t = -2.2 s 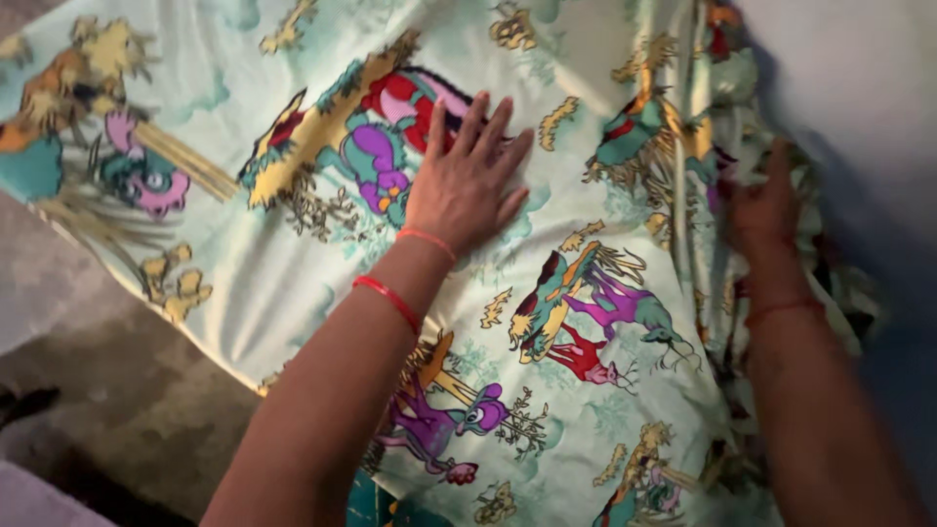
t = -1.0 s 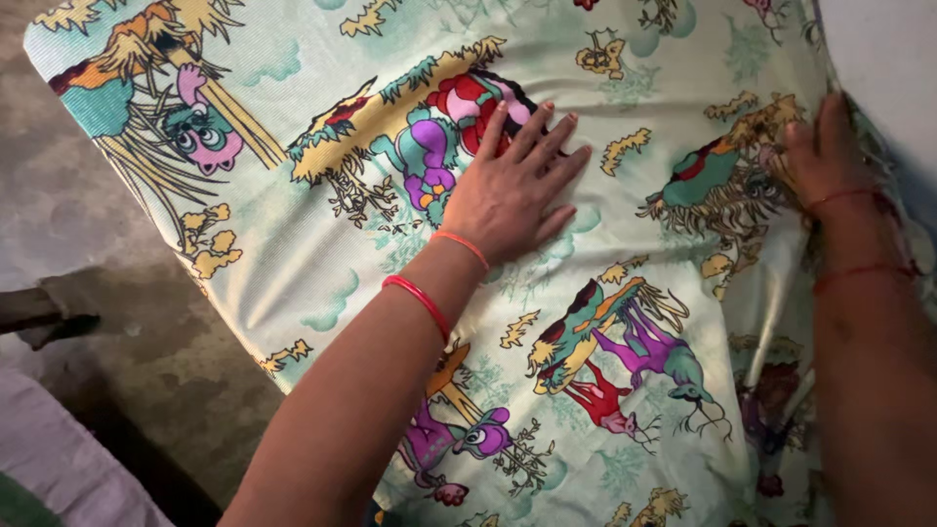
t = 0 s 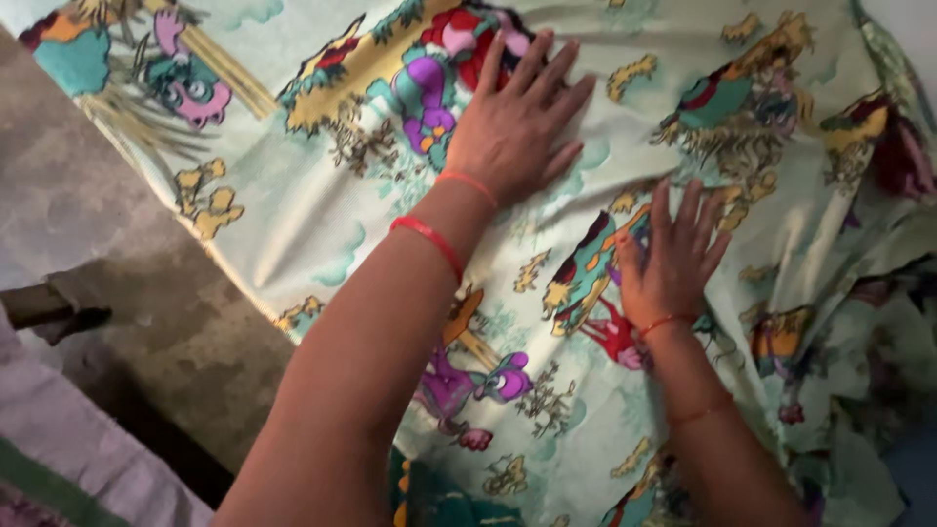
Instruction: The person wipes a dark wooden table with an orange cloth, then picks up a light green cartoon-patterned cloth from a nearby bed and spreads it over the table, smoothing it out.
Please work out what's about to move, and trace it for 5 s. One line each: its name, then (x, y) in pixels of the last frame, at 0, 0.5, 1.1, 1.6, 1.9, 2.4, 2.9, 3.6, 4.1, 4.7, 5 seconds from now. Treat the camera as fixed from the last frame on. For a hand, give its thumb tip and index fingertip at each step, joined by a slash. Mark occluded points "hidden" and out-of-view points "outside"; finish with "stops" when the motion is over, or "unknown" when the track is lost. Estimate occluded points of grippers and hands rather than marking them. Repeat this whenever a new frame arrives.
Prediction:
light green cartoon-patterned cloth: (586, 263) (587, 261) (610, 276) (627, 294) (623, 288) (616, 281) (609, 287) (610, 285) (620, 288) (616, 300) (628, 292)
right hand: (618, 231)/(665, 182) (625, 223)/(669, 172) (697, 278)/(746, 250) (860, 306)/(888, 286) (897, 336)/(930, 334) (917, 329)/(936, 328) (927, 311)/outside (935, 253)/(925, 248) outside (830, 180)/(850, 138) (819, 135)/(856, 88)

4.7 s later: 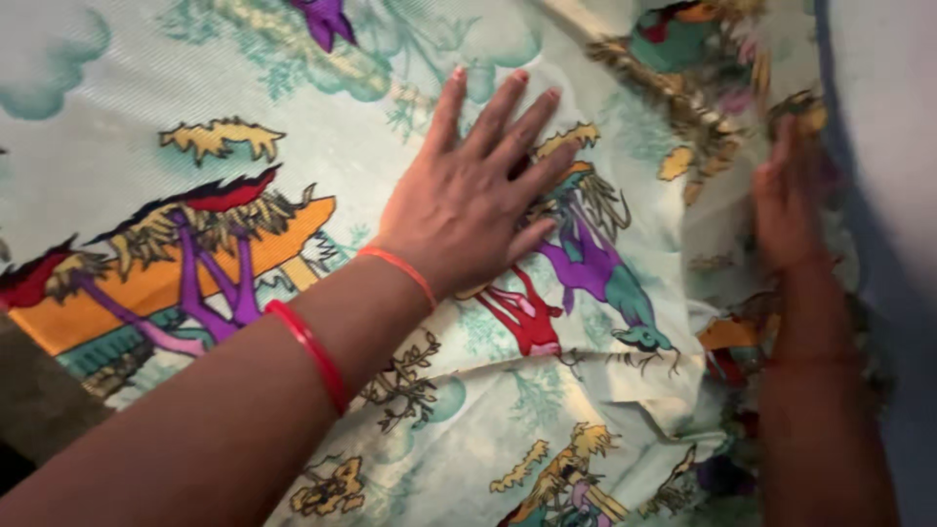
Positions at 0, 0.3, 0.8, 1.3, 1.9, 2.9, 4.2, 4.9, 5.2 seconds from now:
light green cartoon-patterned cloth: (527, 271) (542, 263) (545, 251) (544, 266) (524, 327) (504, 291) (387, 15) outside outside
left hand: (557, 223)/(574, 138) (560, 222)/(576, 137) (557, 216)/(586, 124) (450, 449)/(481, 375) (348, 391)/(372, 366) (305, 387)/(318, 318) outside outside outside
right hand: (764, 167)/(789, 123) (761, 112)/(801, 66) (740, 253)/(797, 223) (658, 489)/(695, 470) outside/(690, 524) outside/(594, 509) outside outside outside

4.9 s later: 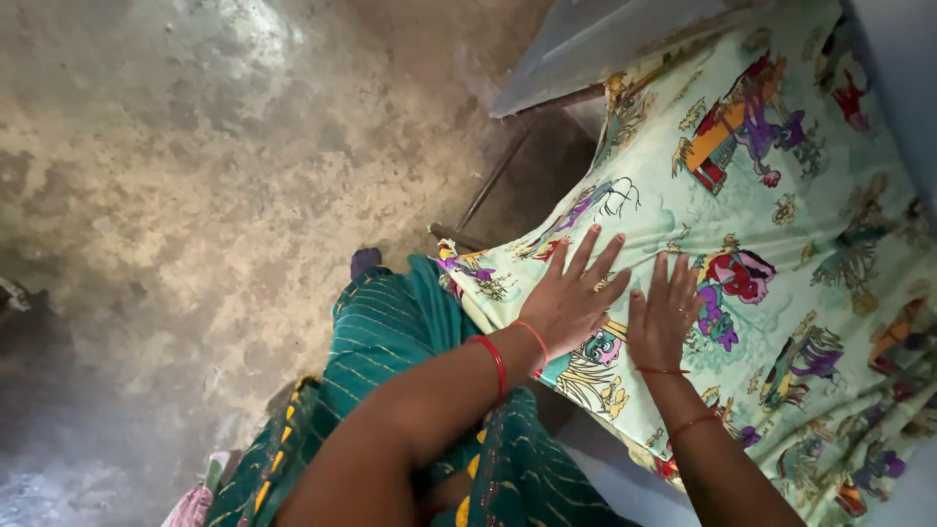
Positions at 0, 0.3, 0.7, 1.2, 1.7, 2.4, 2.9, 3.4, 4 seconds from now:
light green cartoon-patterned cloth: (761, 322) (788, 325) (817, 370) (797, 377) (798, 361) (797, 357) (779, 362) (766, 353) (768, 385)
left hand: (606, 322)/(628, 273) (597, 298)/(615, 258) (593, 267)/(590, 218) (533, 208)/(526, 205) (551, 255)/(544, 222) (675, 366)/(692, 332) (674, 450)/(708, 422) (645, 442)/(697, 418) (655, 444)/(692, 413)
right hand: (636, 292)/(664, 257) (629, 289)/(663, 253) (608, 310)/(650, 273) (684, 429)/(726, 409) (713, 431)/(748, 414) (722, 448)/(755, 430) (748, 464)/(779, 451) (764, 487)/(784, 484) outside/(852, 522)

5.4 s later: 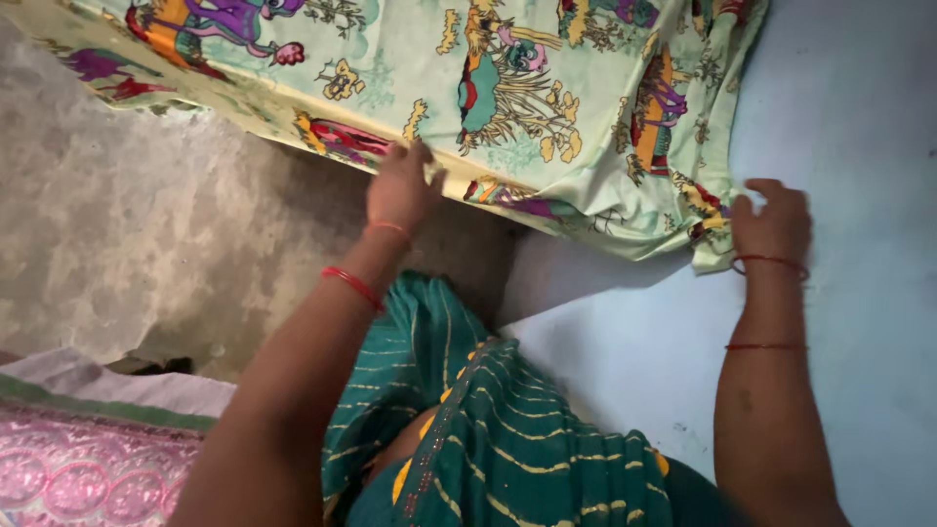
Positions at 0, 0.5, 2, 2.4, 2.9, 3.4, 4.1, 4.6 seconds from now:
light green cartoon-patterned cloth: (425, 66) (409, 45) (407, 8) (399, 11) outside (402, 3) outside (458, 34)
left hand: (443, 179)/(425, 160) (494, 158)/(490, 158) (481, 159)/(478, 160) (492, 173)/(487, 176) (445, 78)/(424, 36) (445, 82)/(419, 36) (470, 29)/outside outside
right hand: (736, 201)/(748, 187) (671, 228)/(704, 202) (656, 250)/(649, 249) (609, 276)/(608, 289) (667, 133)/(689, 125) (692, 100)/(730, 104) (623, 33)/(648, 1) outside

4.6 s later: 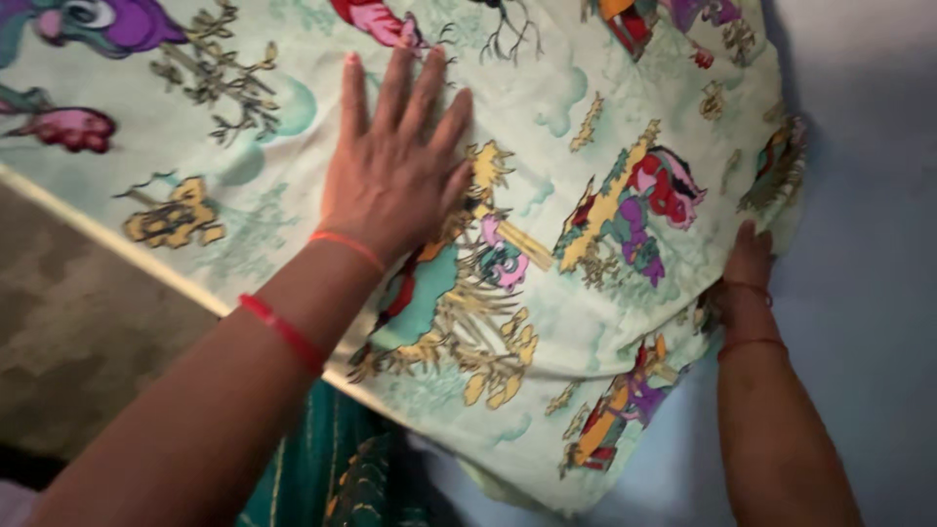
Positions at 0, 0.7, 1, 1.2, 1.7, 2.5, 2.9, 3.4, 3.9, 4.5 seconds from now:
light green cartoon-patterned cloth: (439, 132) (438, 87) (406, 46) (403, 11) (382, 1) (389, 13) (372, 32) (365, 76) (361, 90) (351, 82)
left hand: (474, 167)/(467, 88) (472, 163)/(462, 88) (474, 165)/(463, 90) (473, 166)/(463, 98) (458, 65)/outside (434, 24)/outside (427, 42)/outside (500, 6)/outside outside (520, 0)/outside
right hand: (743, 223)/(748, 229) (757, 131)/(776, 122) (715, 103)/(734, 85) (725, 70)/(727, 73) outside outside outside (753, 201)/(754, 222) (780, 203)/(777, 224) (780, 176)/(778, 201)

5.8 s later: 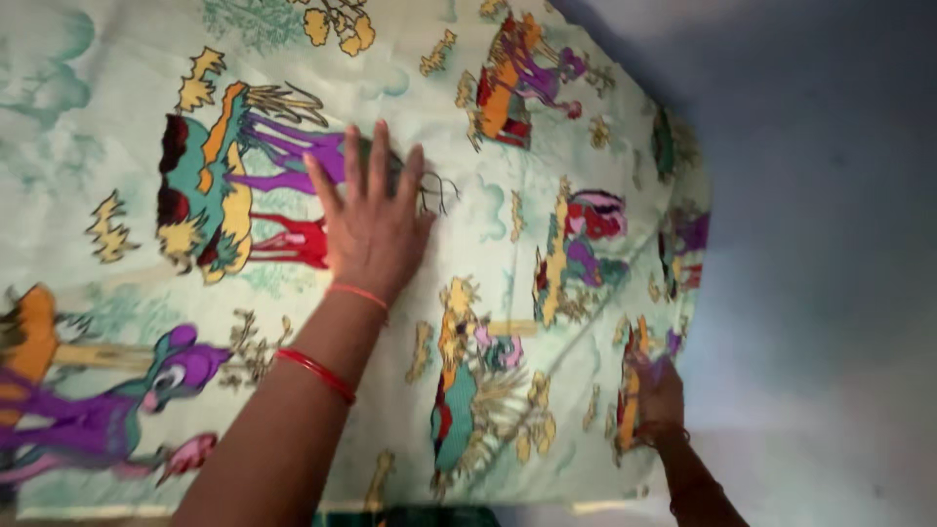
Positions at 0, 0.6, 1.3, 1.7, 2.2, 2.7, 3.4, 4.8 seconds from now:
light green cartoon-patterned cloth: (307, 198) (321, 192) (348, 215) (359, 240) (364, 210) (329, 195) (313, 201) (313, 199)
left hand: (434, 220)/(417, 154) (487, 469)/(494, 390) (488, 394)/(476, 328) (489, 388)/(473, 324) (471, 289)/(446, 228) (474, 291)/(445, 229) (453, 315)/(430, 255) outside
right hand: (644, 357)/(664, 351) (644, 400)/(623, 409) (648, 308)/(665, 298) (646, 293)/(666, 297) (635, 210)/(641, 196) (640, 149)/(659, 116) (469, 381)/(480, 317) (262, 371)/(280, 269)

